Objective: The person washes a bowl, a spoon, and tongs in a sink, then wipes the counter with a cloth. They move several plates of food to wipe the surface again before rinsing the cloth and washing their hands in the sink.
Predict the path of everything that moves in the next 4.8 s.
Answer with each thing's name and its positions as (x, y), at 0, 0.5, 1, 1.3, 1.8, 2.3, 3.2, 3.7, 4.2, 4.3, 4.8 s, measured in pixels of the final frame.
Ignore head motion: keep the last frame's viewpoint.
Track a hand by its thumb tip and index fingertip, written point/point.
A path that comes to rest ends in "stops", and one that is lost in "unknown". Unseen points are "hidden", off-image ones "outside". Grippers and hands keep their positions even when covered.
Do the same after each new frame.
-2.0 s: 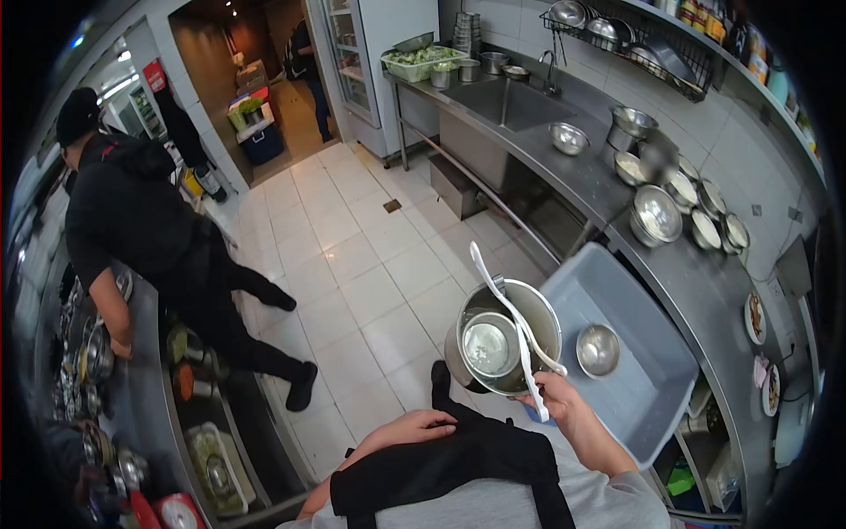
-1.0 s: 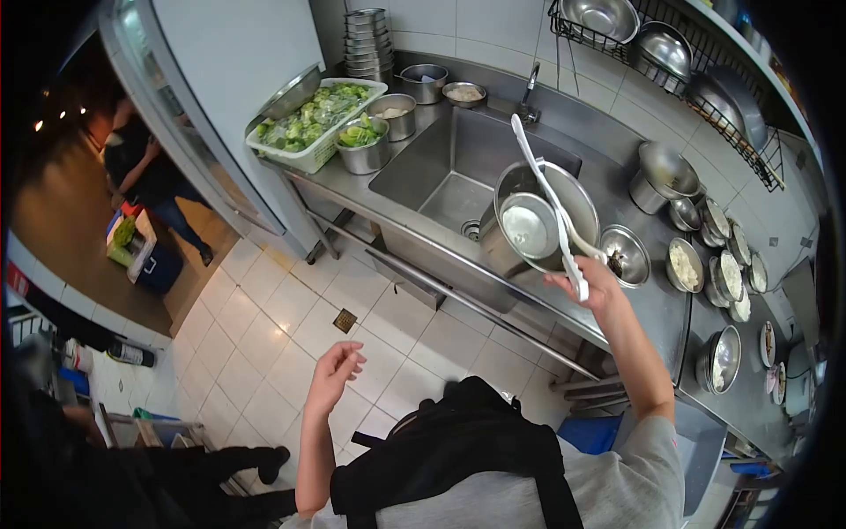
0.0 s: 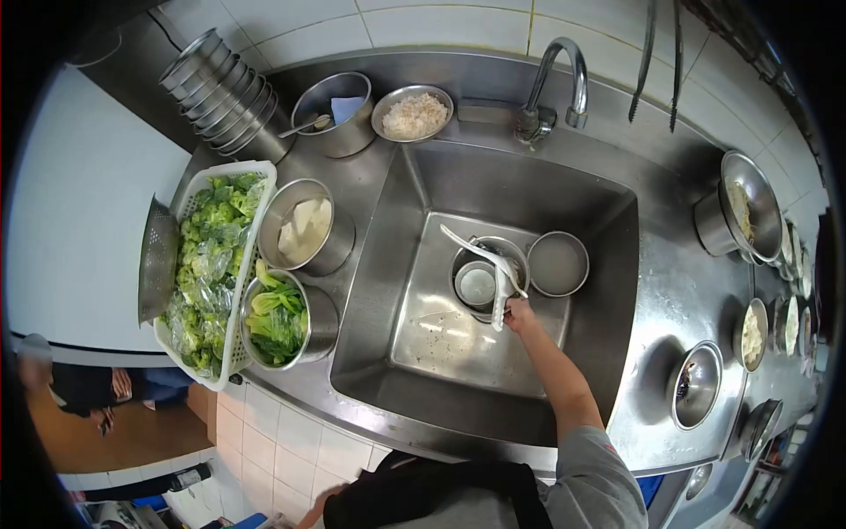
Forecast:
white plastic serving fork: (492, 271) (502, 290) stops
small steel bowl: (477, 283) (480, 288) (480, 288) (480, 288) (485, 291) (493, 295) (546, 248) (511, 224) (552, 251) (601, 228) (669, 244)
left hand: (349, 492)/(350, 485) (352, 441)/(354, 433) (353, 464)/(356, 456) (337, 453)/(347, 454) (477, 276)/(476, 269) (485, 275)/(486, 268) (560, 224)/(563, 207) (503, 243)/(506, 241) (479, 273)/(485, 258) (476, 274)/(480, 262) (475, 275)/(478, 267)
right hand: (504, 298)/(503, 296) (519, 296)/(519, 301) (550, 118)/(559, 106) (553, 144)/(550, 128) (510, 267)/(507, 264) (511, 262)/(510, 262) (570, 234)/(571, 220) (534, 212)/(535, 199) (581, 243)/(577, 228) (625, 236)/(628, 222) (684, 252)/(687, 259)

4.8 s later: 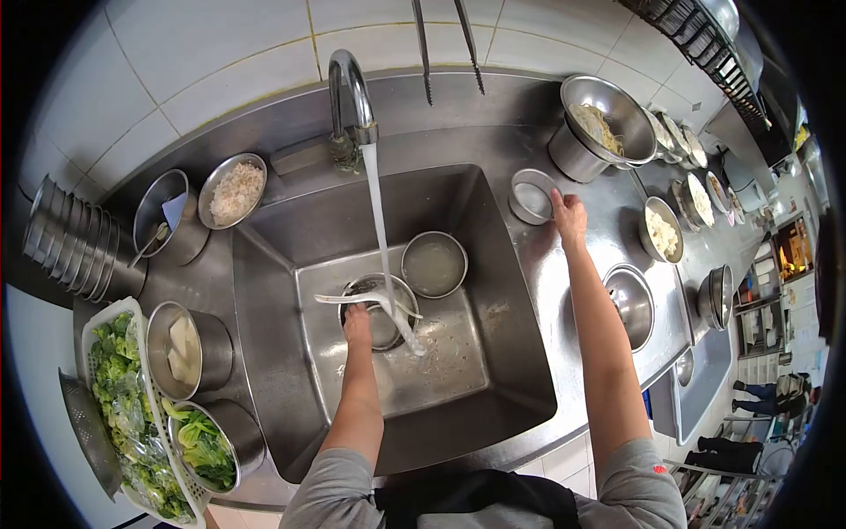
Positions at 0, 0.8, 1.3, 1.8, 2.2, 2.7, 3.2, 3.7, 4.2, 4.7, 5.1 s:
small steel bowl: (378, 325) (397, 277) (416, 244) (422, 253) (542, 186) (545, 192) (545, 192) (545, 192) hidden hidden hidden
small steel bowl: hidden hidden (372, 325) (370, 319) (375, 324) (385, 295) (383, 260) (371, 252) (551, 172) (545, 189) (545, 189)
small steel bowl: hidden hidden hidden hidden hidden hidden hidden (369, 328) (378, 328) (401, 264) (356, 257)
left hand: (361, 313)/(360, 304) (365, 262)/(368, 272) (407, 233)/(404, 213) (367, 305)/(362, 288) (365, 306)/(365, 301) (363, 275)/(351, 279) (368, 251)/(378, 249) (364, 325)/(360, 313) (362, 321)/(357, 308) (391, 256)/(391, 241) (346, 253)/(343, 239)
right hand: (552, 197)/(559, 200) (372, 292)/(373, 287) (420, 240)/(424, 229) (442, 235)/(433, 217) (564, 177)/(574, 173) (430, 242)/(426, 238) (400, 259)/(405, 234) (387, 238)/(375, 224) (572, 163)/(583, 156) (444, 216)/(452, 187) (368, 243)/(369, 224)

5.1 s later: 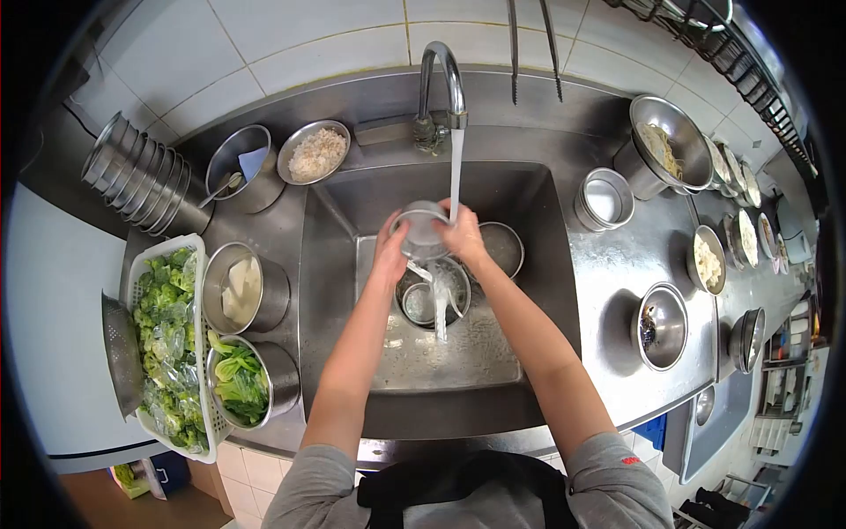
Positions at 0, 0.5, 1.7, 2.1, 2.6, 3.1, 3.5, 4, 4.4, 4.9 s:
small steel bowl: (423, 231) (437, 247) (605, 198) (605, 198) (605, 198) (605, 198) hidden hidden hidden hidden
small steel bowl: (420, 303) (427, 303) (467, 218) (437, 248) (453, 237) (464, 246) (615, 169) (611, 193) stops
small steel bowl: hidden hidden hidden hidden hidden (424, 298) (452, 244) (409, 256) (365, 323) (367, 331)
left hand: (416, 225)/(414, 212) (417, 291)/(415, 286) (458, 214)/(458, 186) (415, 241)/(420, 234) (417, 289)/(414, 283) (415, 287)/(409, 274) (439, 241)/(440, 236) (413, 250)/(390, 232) (363, 317)/(344, 304) (366, 327)/(350, 315)
right hand: (438, 219)/(442, 203) (456, 228)/(453, 216) (466, 224)/(474, 198) (441, 222)/(441, 213) (472, 237)/(464, 218) (479, 243)/(471, 227) (633, 170)/(642, 159) (459, 262)/(457, 262) (396, 308)/(394, 300) (423, 304)/(423, 292)

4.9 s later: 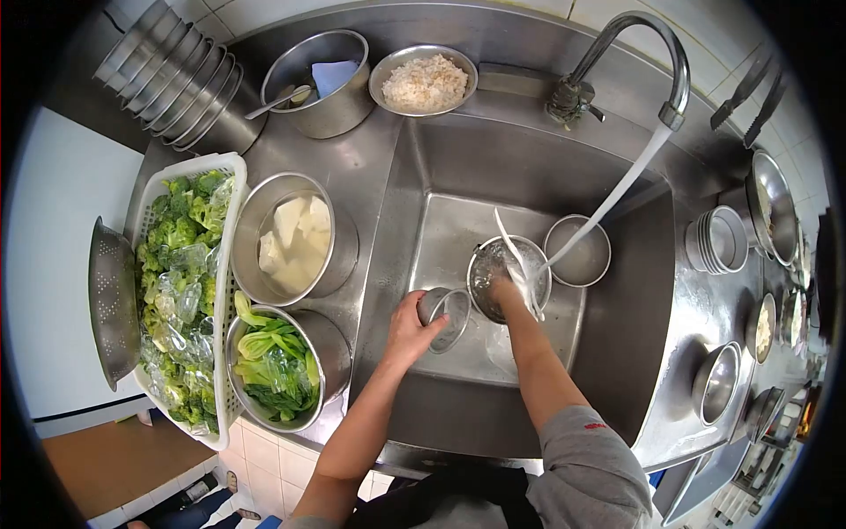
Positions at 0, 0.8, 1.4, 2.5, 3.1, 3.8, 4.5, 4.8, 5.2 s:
white rice paddle: (510, 245) (510, 245) (510, 245) (510, 245) (510, 245) (510, 245) (510, 245) (510, 245) (473, 263)
small steel bowl: (444, 317) (439, 315) (516, 247) (587, 234) (568, 244) (612, 203) (702, 219) (738, 240) (727, 240)
left hand: (445, 313)/(425, 292) (440, 310)/(419, 293) (508, 240)/(513, 246) (577, 209)/(560, 209) (545, 220)/(554, 225) (582, 229)/(567, 215) (660, 212)/(648, 197) (542, 249)/(535, 242) (497, 275)/(491, 266)
right hand: (489, 286)/(490, 271) (495, 299)/(495, 290) (582, 222)/(584, 210) (573, 250)/(586, 218) (618, 215)/(624, 200) (619, 219)/(625, 200) (727, 212)/(730, 188) (757, 231)/(761, 223) (755, 221)/(773, 209)

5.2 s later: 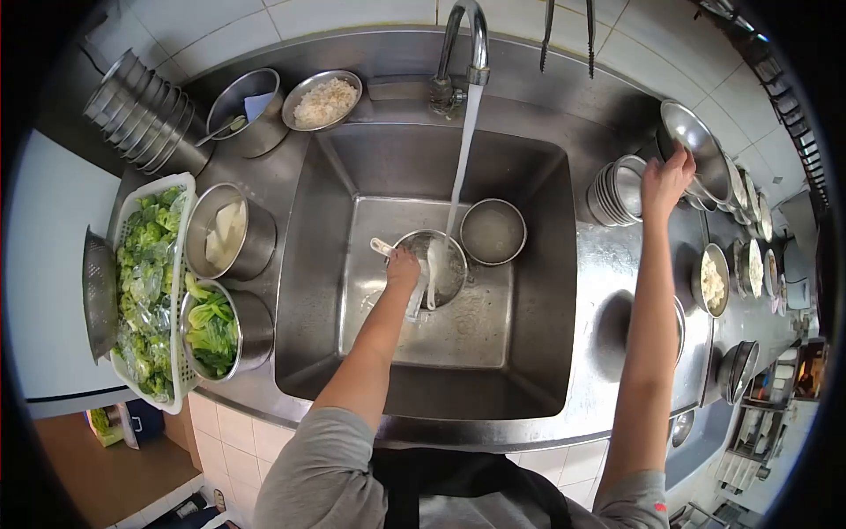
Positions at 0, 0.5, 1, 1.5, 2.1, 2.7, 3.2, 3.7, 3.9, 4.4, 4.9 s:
white plastic serving fork: (418, 291) (413, 281) (413, 271) (419, 279) (451, 247) (446, 256) (454, 262) (421, 261) (429, 247) (434, 247) (409, 243)
white rice paddle: (393, 253) (414, 261) (435, 270) (430, 245) (593, 318) (493, 301) (534, 303) (380, 301) (371, 300) (398, 278) (406, 290)
small cream plastic spoon: (434, 271) hidden hidden hidden (547, 235) (495, 239) (523, 247) (445, 248) (415, 232) (475, 250) (457, 247)
left hand: (413, 260)/(408, 253) (417, 288)/(419, 279) (434, 287)/(430, 274) (420, 287)/(427, 283) (436, 245)/(448, 248) (452, 263)/(449, 254) (455, 273)/(450, 261) (433, 259)/(430, 260) (430, 249)/(431, 251) (454, 255)/(441, 243) (445, 260)/(432, 253)
right hand: (653, 158)/(672, 140) (431, 283)/(442, 269) (441, 277)/(445, 279) (445, 246)/(446, 244) (525, 252)/(522, 250) (469, 250)/(474, 247) (494, 258)/(503, 255) (456, 257)/(455, 255) (433, 262)/(438, 257) (476, 265)/(478, 259) (462, 260)/(461, 254)

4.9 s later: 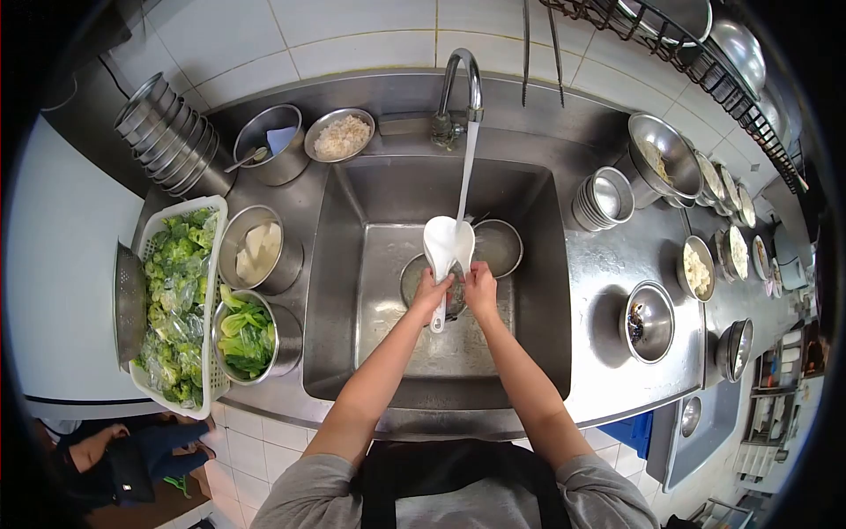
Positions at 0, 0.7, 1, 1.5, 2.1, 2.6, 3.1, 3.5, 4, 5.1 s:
steel pot: (435, 287) (435, 287) (435, 287) (435, 287) (435, 287) (426, 284) (424, 272) (443, 259) (472, 224) (447, 248)
white plastic serving fork: (428, 254) (398, 250) (381, 271) (432, 252) (406, 236) (370, 276) (367, 286) (363, 291) (370, 287) (375, 289)
white rice paddle: (440, 262) (380, 246) (363, 271) (423, 251) (383, 226) (344, 269) (340, 283) (335, 287) (341, 280) (343, 286)
small cream plastic spoon: (464, 255) (381, 266) (370, 286) (427, 255) (392, 245) (350, 288) (346, 306) (339, 312) (347, 309) (346, 311)
small metal tongs: hidden hidden (453, 302) (443, 226) (413, 250) (373, 301) (365, 310) (361, 318) (368, 318) (370, 320)
left hand: (453, 271)/(441, 266) (400, 272)/(392, 265) (389, 283)/(386, 284) (443, 240)/(448, 241) (411, 249)/(412, 249) (370, 301)/(372, 299) (366, 323)/(366, 319) (361, 331)/(362, 325) (368, 326)/(367, 321) (368, 329)/(368, 322)
right hand: (468, 270)/(467, 264) (446, 311)/(446, 305) (457, 282)/(457, 282) (459, 227)/(466, 225) (448, 290)/(451, 282) (423, 291)/(428, 291) (437, 235)/(439, 244) (464, 300)/(462, 300) (469, 218)/(475, 205) (446, 236)/(451, 229)

